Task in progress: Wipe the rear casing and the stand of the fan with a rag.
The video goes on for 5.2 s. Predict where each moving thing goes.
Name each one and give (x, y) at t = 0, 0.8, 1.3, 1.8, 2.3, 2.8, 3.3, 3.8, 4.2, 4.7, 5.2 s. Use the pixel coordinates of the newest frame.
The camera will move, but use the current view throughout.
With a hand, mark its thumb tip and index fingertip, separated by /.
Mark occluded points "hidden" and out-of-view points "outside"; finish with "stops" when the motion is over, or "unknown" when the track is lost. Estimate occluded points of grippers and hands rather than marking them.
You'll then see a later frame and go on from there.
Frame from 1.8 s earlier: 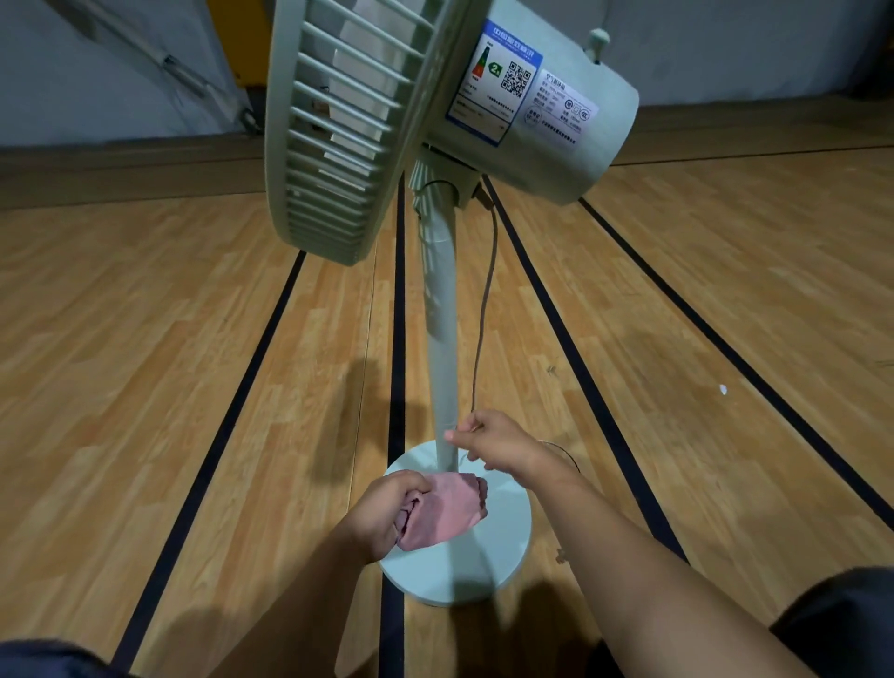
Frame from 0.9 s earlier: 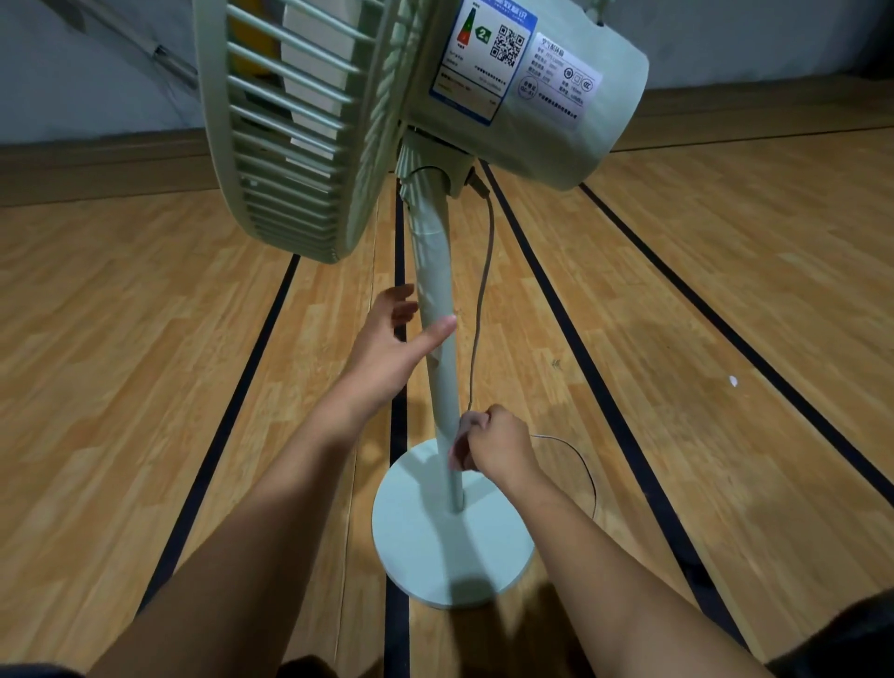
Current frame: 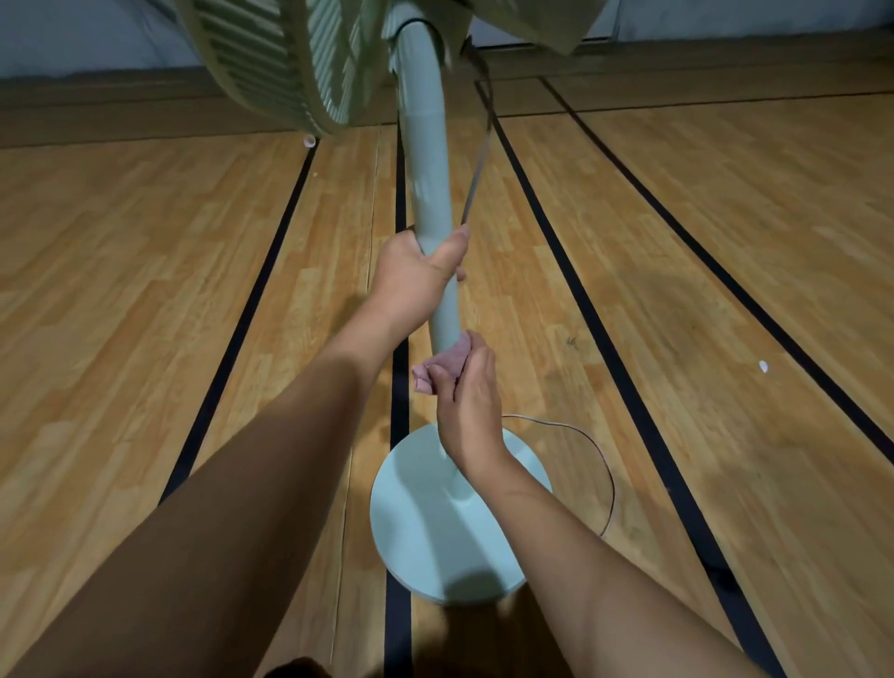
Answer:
pink rag: (444, 362) (443, 351) (448, 437) (450, 448) (442, 389) (452, 465) (448, 441) (451, 438) (462, 462) (454, 536) (445, 501)
pale green pedestal fan: (430, 182) (430, 183) (426, 187) (438, 181) (420, 243) (412, 266) (432, 268) (423, 269) (408, 269) (395, 272) (405, 285)
left hand: (461, 229)/(456, 263) (461, 201)/(452, 212) (454, 202)/(443, 223) (466, 198)/(455, 221) (454, 281)/(448, 296) (437, 298)/(434, 311) (453, 302)/(446, 316) (445, 298)/(439, 311) (430, 293)/(426, 307) (420, 297)/(417, 309) (432, 308)/(426, 323)
right hand: (439, 363)/(464, 331) (434, 353)/(460, 319) (444, 441)/(459, 414) (454, 444)/(450, 435) (443, 393)/(453, 363) (449, 466)/(449, 444) (448, 434)/(447, 419) (449, 445)/(451, 409) (477, 495)/(462, 452) (470, 589)/(466, 529) (464, 550)/(457, 486)

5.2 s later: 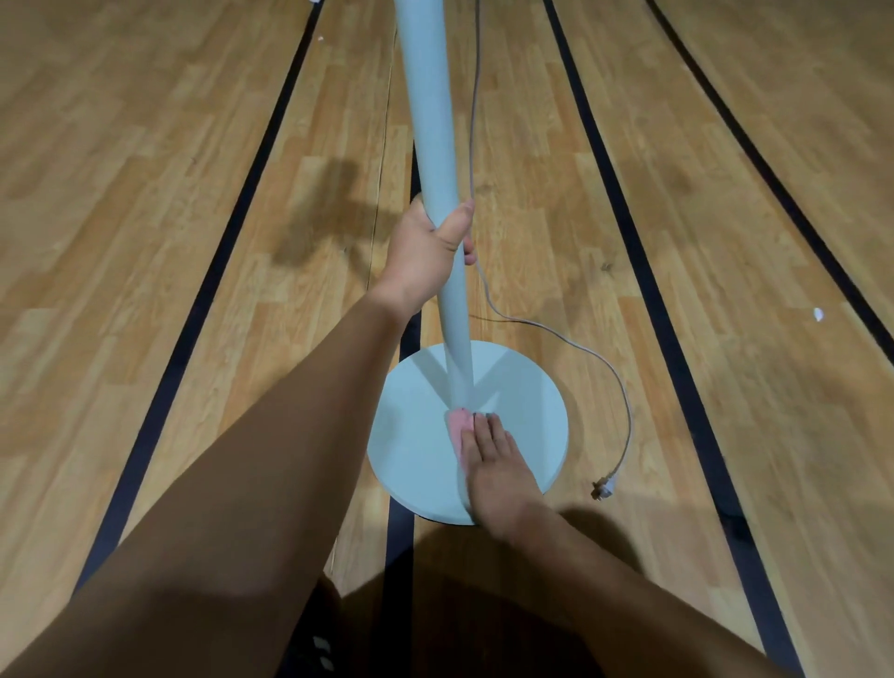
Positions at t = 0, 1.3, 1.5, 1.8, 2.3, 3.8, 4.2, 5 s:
pink rag: (458, 428) (449, 416) (443, 417) (451, 418) (449, 453) (453, 401) (490, 361) (492, 366)
pale green pedestal fan: (437, 168) (442, 182) (425, 183) (423, 177) (380, 169) (400, 194) stops
left hand: (469, 202)/(459, 223) (467, 224)/(450, 238) (456, 223)/(434, 242) (457, 226)/(430, 232) (419, 221)/(402, 218) (432, 240)/(419, 239) (433, 245)/(420, 250) (431, 245)/(422, 249)
right hand: (475, 478)/(473, 414) (461, 457)/(457, 407) (456, 456)/(451, 410) (461, 452)/(459, 409) (467, 494)/(459, 453) (464, 437)/(450, 397) (509, 407)/(503, 360) (511, 407)/(504, 366)

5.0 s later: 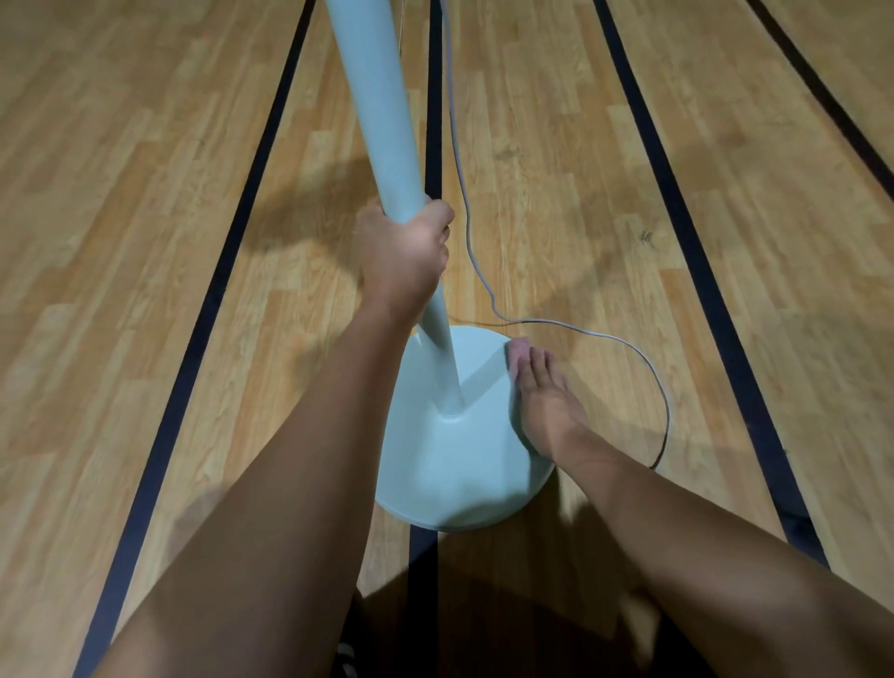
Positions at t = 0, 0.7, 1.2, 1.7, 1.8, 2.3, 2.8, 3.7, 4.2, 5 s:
pink rag: (517, 354) (603, 408) (551, 406) (492, 372) (482, 362) (482, 383) (464, 350) (499, 371) (509, 391) (522, 407)
pale green pedestal fan: (397, 168) (479, 147) (438, 146) (411, 169) (415, 173) (408, 174) (408, 176) (408, 172) (433, 189) (433, 198)
left hand: (443, 224)/(432, 229) (534, 221)/(501, 235) (480, 190)/(463, 216) (457, 224)/(446, 237) (457, 224)/(445, 243) (450, 229)/(435, 250) (452, 233)/(444, 254) (454, 228)/(439, 255) (466, 244)/(447, 272) (462, 249)/(445, 274)
right hand: (539, 399)/(530, 353) (589, 435)/(599, 404) (545, 448)/(553, 399) (507, 414)/(498, 362) (498, 400)/(485, 351) (465, 414)/(446, 372) (470, 388)/(450, 340) (518, 408)/(499, 360) (503, 430)/(495, 381) (512, 436)/(496, 390)

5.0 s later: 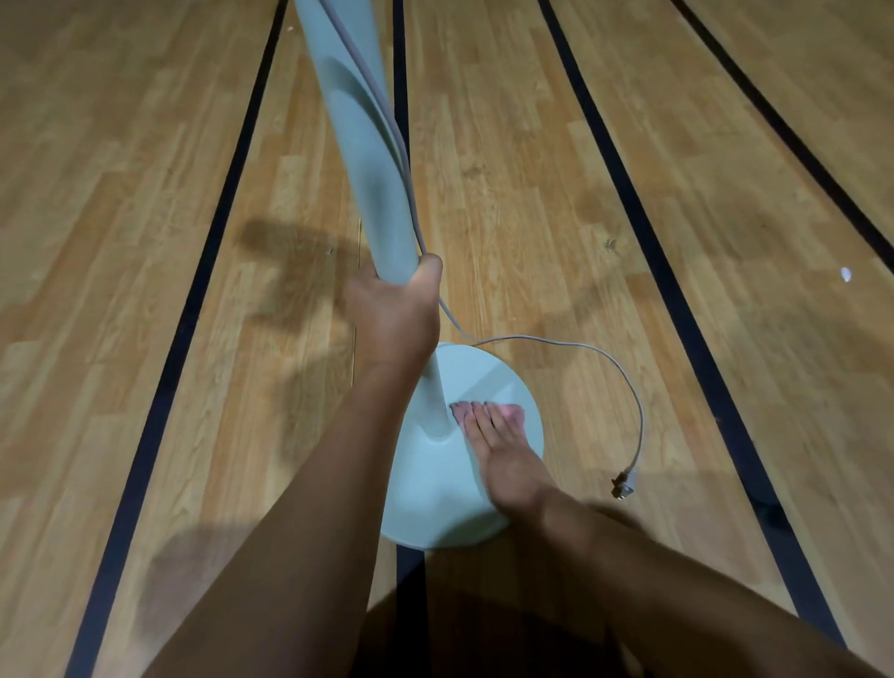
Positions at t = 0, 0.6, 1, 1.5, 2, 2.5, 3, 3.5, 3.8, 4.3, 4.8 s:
pink rag: (500, 417) (507, 435) (480, 504) (527, 571) (593, 495) (669, 419) (556, 561) (774, 470) (822, 493) (823, 535) outside
pale green pedestal fan: (388, 224) (395, 227) (381, 217) (345, 144) hidden hidden hidden hidden hidden hidden hidden
left hand: (427, 267)/(413, 293) (429, 273)/(415, 298) (430, 294)/(422, 309) (449, 299)/(442, 346) (474, 387)/(462, 443) (552, 377)/(534, 375) (600, 461)/(570, 437) (651, 309)/(673, 310) (734, 299)/(753, 290) (834, 349)/(782, 345) outside
right hand: (493, 447)/(474, 401) (493, 463)/(482, 421) (459, 562)/(440, 499) (554, 554)/(518, 559) (596, 445)/(579, 458) (741, 379)/(674, 286) (632, 473)/(628, 446) (846, 412)/(793, 384) (879, 415)/(817, 405) outside outside

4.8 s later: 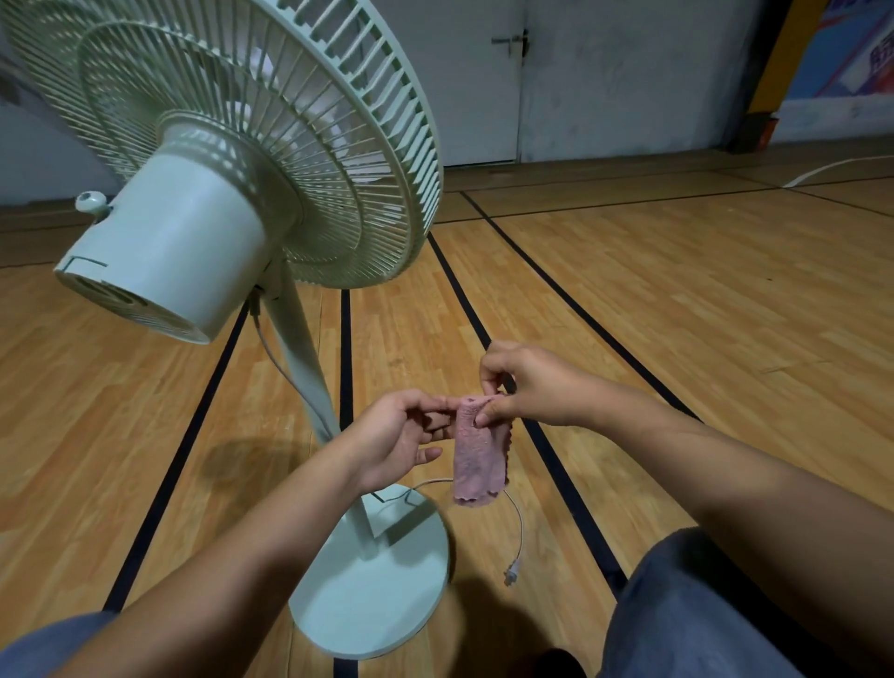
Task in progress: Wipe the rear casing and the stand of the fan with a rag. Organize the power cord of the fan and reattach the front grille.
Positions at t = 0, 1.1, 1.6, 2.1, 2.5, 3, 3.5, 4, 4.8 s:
pink rag: (481, 450) (583, 528) (605, 585) (603, 597) hidden hidden hidden hidden hidden
gray power cord: (384, 499) (384, 499) (384, 499) (384, 499) (384, 499) (384, 499) (384, 499) (345, 487) (350, 466)
left hand: (440, 412)/(467, 411) (573, 498)/(586, 518) (576, 591)/(577, 582) (544, 584)/(552, 573) (503, 514)/(504, 505) (336, 467)/(334, 484) (320, 376)/(303, 350) (323, 357)/(315, 343) (329, 344)/(314, 352)
right hand: (477, 423)/(494, 401) (604, 505)/(598, 510) (639, 578)/(643, 584) (630, 585)/(636, 587) (620, 508)/(614, 508) (494, 392)/(491, 399) (321, 440)/(354, 405) (310, 416)/(335, 409) (321, 405)/(331, 402)

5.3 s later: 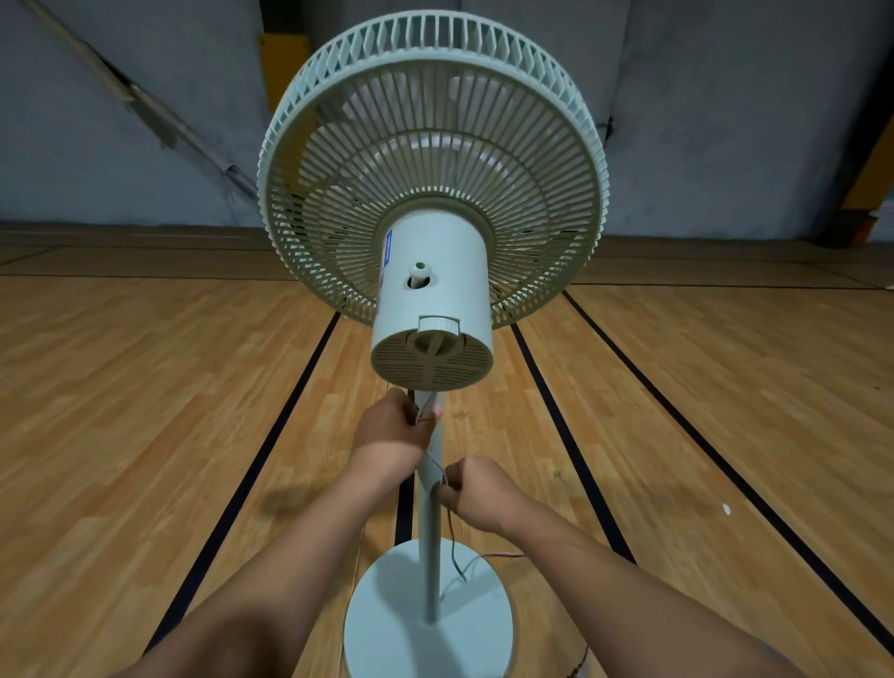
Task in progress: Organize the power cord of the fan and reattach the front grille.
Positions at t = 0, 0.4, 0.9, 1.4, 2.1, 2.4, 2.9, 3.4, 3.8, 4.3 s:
gray power cord: (450, 517) (464, 482) (450, 394) (521, 318) (465, 450) (457, 484) (433, 433) (452, 330) (492, 282) (498, 278)
left hand: (438, 405)/(420, 419) (392, 408)/(395, 419) (298, 330)/(333, 310) (317, 314)/(367, 288) (484, 433)/(472, 444) (427, 430)/(432, 453) (324, 379)/(306, 379) (290, 310)/(335, 268) (313, 300)/(374, 264) (327, 300)/(385, 250)
right hand: (440, 486)/(451, 506) (483, 515)/(505, 523) (502, 434)/(482, 436) (547, 349)/(523, 367) (453, 496)/(451, 529) (483, 532)/(486, 560) (508, 476)/(519, 492) (528, 365)/(506, 372) (573, 306)/(547, 319) (585, 287)/(562, 314)

